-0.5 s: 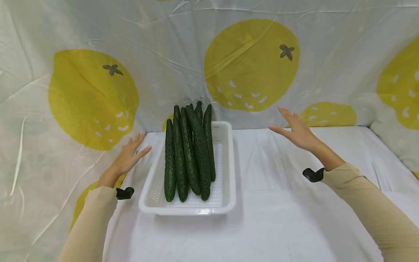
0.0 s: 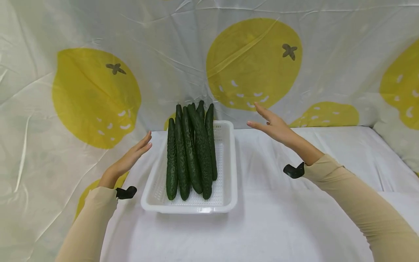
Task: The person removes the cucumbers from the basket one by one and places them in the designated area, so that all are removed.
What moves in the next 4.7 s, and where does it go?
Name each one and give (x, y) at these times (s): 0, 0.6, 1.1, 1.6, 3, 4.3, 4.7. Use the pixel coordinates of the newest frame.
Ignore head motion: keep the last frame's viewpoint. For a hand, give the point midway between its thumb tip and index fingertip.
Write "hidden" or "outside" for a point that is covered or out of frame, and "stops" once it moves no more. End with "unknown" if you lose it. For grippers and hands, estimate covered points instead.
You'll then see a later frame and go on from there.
left hand: (146, 139) (147, 141) (150, 144) (153, 148) (157, 152) stops
right hand: (248, 112) (224, 116) (210, 121) (200, 128) (196, 135) (193, 130) (194, 124)

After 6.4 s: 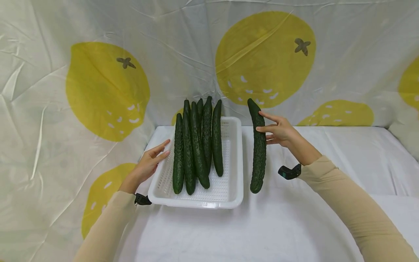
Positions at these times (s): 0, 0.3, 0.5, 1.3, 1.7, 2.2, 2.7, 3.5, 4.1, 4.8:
green cucumber: (260, 145) (262, 148) (262, 152) (261, 161) (261, 163) stops
right hand: (255, 120) (256, 125) (256, 129) (254, 139) (254, 141) (252, 143) (253, 143) (257, 134) (239, 112) (216, 117)

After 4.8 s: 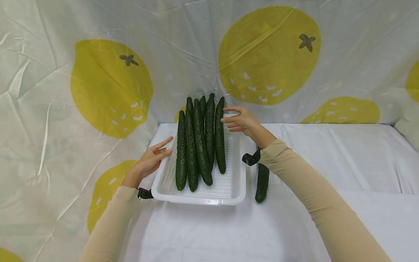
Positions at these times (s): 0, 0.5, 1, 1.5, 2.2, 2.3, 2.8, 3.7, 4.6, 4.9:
green cucumber: (219, 135) (219, 135) (219, 135) (220, 135) (220, 133) (221, 133) (226, 131) (265, 140) (281, 154) (281, 158)
right hand: (219, 115) (213, 118) (211, 121) (211, 121) (214, 116) (215, 115) (221, 110) (258, 116) (275, 133) (273, 138)

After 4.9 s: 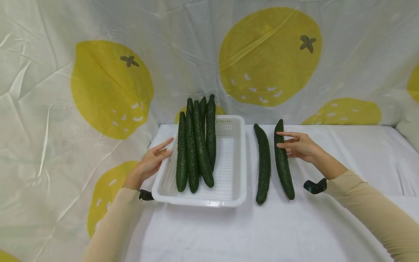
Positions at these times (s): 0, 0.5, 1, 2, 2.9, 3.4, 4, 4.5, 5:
right hand: (274, 139) (272, 142) (270, 145) (270, 146) (274, 129) (258, 114) (226, 113) (209, 116) (203, 122)

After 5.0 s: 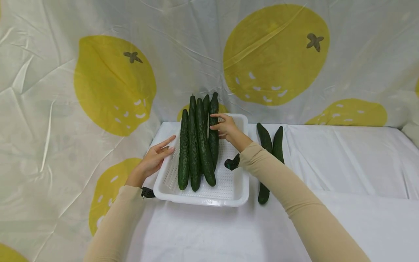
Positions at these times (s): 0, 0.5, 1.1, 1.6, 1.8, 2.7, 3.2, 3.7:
green cucumber: (213, 130) (214, 131) (214, 132) (216, 132) (217, 132) (218, 129) (222, 131) (227, 128)
right hand: (206, 120) (206, 123) (206, 122) (208, 122) (209, 122) (209, 120) (213, 120) (219, 116)

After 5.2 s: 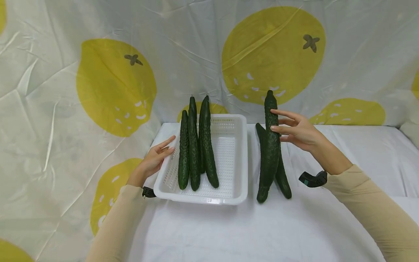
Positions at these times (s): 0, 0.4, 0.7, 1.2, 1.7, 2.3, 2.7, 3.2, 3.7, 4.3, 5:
green cucumber: (272, 140) (290, 146) (295, 152) (297, 157) (299, 160) (296, 162) (295, 163) (291, 162) stops
right hand: (268, 119) (284, 127) (289, 132) (291, 138) (291, 141) (289, 144) (287, 145) (286, 147) (288, 143) (269, 126) (225, 119)

